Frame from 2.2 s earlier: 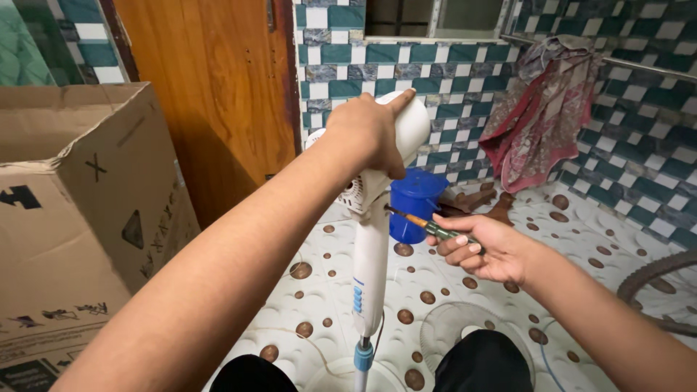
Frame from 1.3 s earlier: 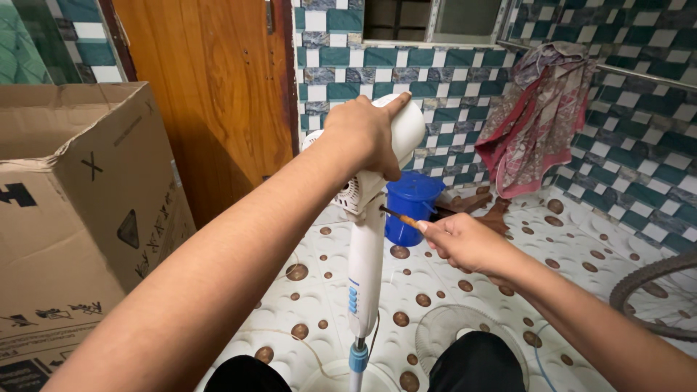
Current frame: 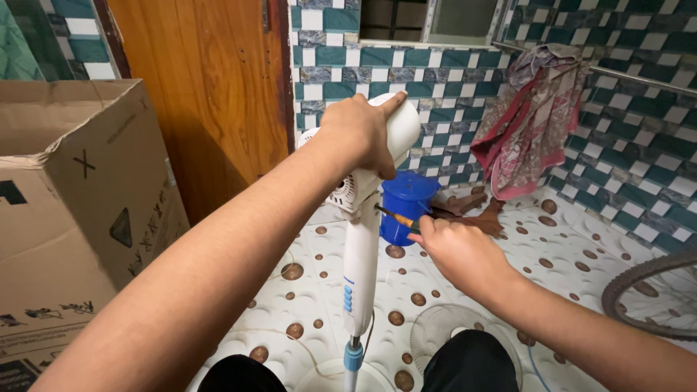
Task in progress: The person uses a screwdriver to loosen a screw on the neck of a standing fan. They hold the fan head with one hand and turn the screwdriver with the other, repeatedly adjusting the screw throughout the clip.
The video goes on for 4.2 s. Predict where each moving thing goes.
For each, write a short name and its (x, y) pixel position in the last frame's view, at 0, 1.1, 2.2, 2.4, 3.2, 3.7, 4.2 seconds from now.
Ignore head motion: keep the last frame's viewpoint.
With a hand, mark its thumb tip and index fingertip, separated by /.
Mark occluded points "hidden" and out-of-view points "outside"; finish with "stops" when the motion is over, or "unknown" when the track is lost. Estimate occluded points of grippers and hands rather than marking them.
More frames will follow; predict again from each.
right hand: (413, 239)/(437, 237) (418, 219)/(431, 230) (406, 236)/(417, 226) (424, 243)/(405, 220) (421, 244)/(413, 233) (435, 226)/(430, 229) (426, 223)/(433, 229)

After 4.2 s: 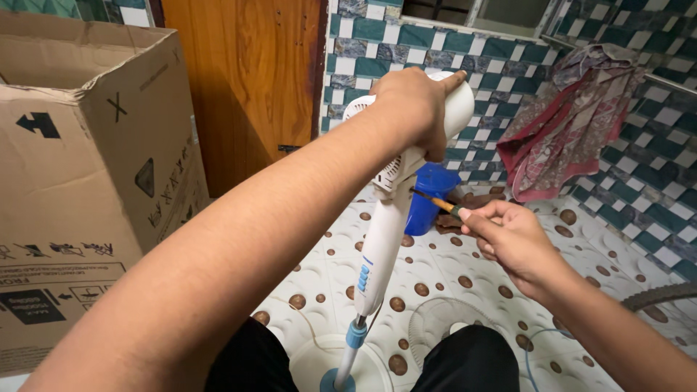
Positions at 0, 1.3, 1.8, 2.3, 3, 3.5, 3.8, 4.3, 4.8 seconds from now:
right hand: (466, 214)/(472, 221) (458, 234)/(465, 226) (478, 242)/(461, 225) (465, 224)/(476, 213) (464, 209)/(474, 221) (453, 213)/(467, 225) (451, 216)/(470, 224) (446, 220)/(463, 213) (446, 224)/(458, 216)

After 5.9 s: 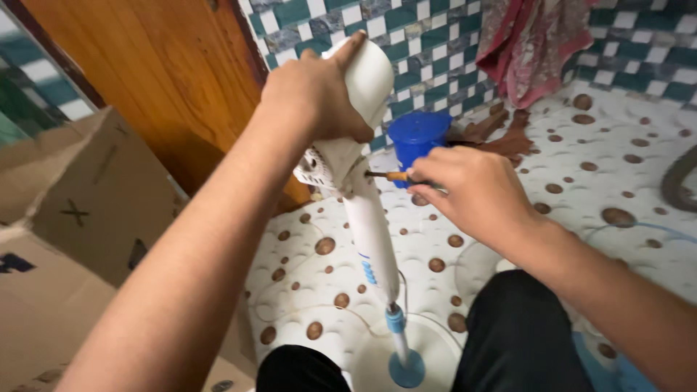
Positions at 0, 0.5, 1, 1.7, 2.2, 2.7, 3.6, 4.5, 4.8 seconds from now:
green and orange screwdriver: (405, 177) (424, 186) (419, 184) (424, 182) (422, 182) (418, 181) (416, 182) (402, 175) (396, 170)
left hand: (362, 144)/(362, 31) (367, 140)/(369, 24) (368, 142)/(370, 31) (366, 143)/(367, 33) (366, 143)/(366, 33) (366, 141)/(365, 32) (363, 141)/(365, 33) (359, 134)/(359, 26) (354, 133)/(348, 23)
right hand: (415, 193)/(416, 173) (443, 177)/(457, 187) (429, 177)/(428, 198) (427, 185)/(438, 198) (424, 194)/(439, 188) (424, 195)/(435, 181) (453, 205)/(435, 183) (437, 191)/(419, 182) (404, 168)/(409, 168)

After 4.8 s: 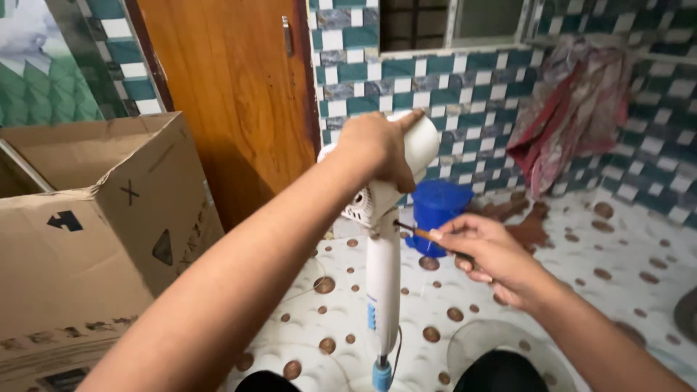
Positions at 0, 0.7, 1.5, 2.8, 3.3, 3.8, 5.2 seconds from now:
green and orange screwdriver: (429, 236) (427, 236) (414, 235) (418, 231) (417, 233) (411, 232) (428, 231)
left hand: (403, 196)/(420, 109) (388, 193)/(402, 111) (384, 192)/(396, 113) (382, 191)/(394, 112) (383, 191)/(394, 110) (382, 192)/(396, 112) (400, 192)/(411, 106)
right hand: (438, 237)/(441, 238) (437, 233)/(442, 241) (422, 237)/(437, 243) (422, 241)/(438, 241) (423, 245)/(432, 229) (446, 252)/(422, 236) (434, 232)/(449, 241)

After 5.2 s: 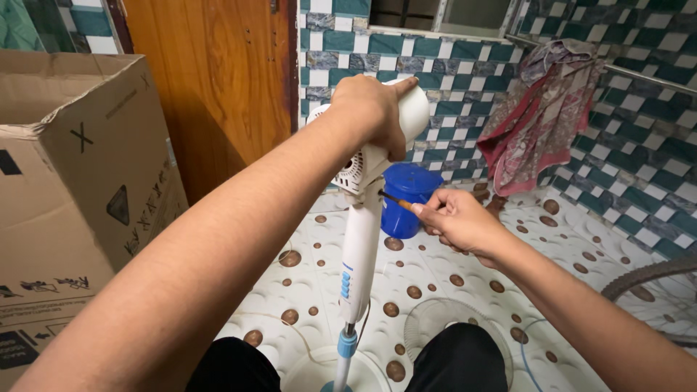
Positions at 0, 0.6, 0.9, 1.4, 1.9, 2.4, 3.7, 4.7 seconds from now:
green and orange screwdriver: (409, 207) (410, 209) (407, 207) (412, 211) (423, 215) (417, 216) (432, 220) (460, 259)
left hand: (390, 164)/(411, 78) (387, 162)/(409, 80) (387, 161)/(409, 80) (388, 161)/(411, 78) (387, 162)/(408, 78) (383, 159)/(406, 78) (386, 160)/(409, 75) (395, 162)/(408, 99)
right hand: (415, 208)/(428, 218) (409, 218)/(421, 209) (412, 224)/(423, 214) (406, 214)/(419, 209) (422, 200)/(409, 227) (420, 203)/(432, 226) (449, 224)/(437, 222) (485, 254)/(466, 258)

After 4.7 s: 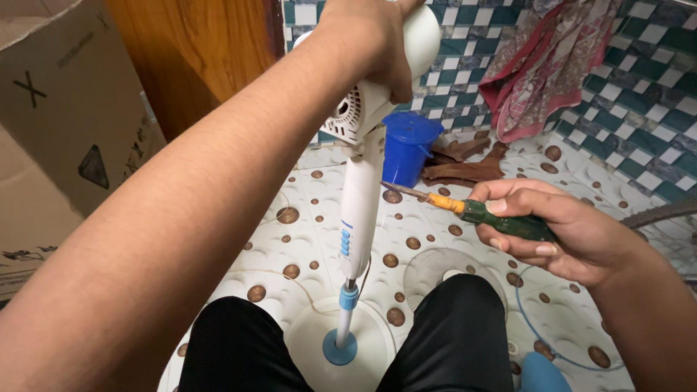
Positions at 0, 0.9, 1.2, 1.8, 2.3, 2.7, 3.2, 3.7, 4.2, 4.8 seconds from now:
green and orange screwdriver: (468, 209) (432, 169) (428, 167) (429, 166) (429, 167) (427, 162) (420, 157) (419, 154) (413, 154) (411, 157)
left hand: (393, 101)/(408, 22) (396, 101)/outside (396, 102)/outside (396, 99)/outside (395, 98)/outside (391, 99)/outside (386, 99)/outside stops
right hand: (497, 202)/(475, 208) (440, 168)/(450, 179) (435, 167)/(448, 181) (435, 163)/(445, 177) (438, 162)/(444, 174) (436, 160)/(444, 169) (424, 162)/(435, 168) (416, 169)/(430, 156) (417, 172)/(427, 160) (439, 181)/(421, 169)

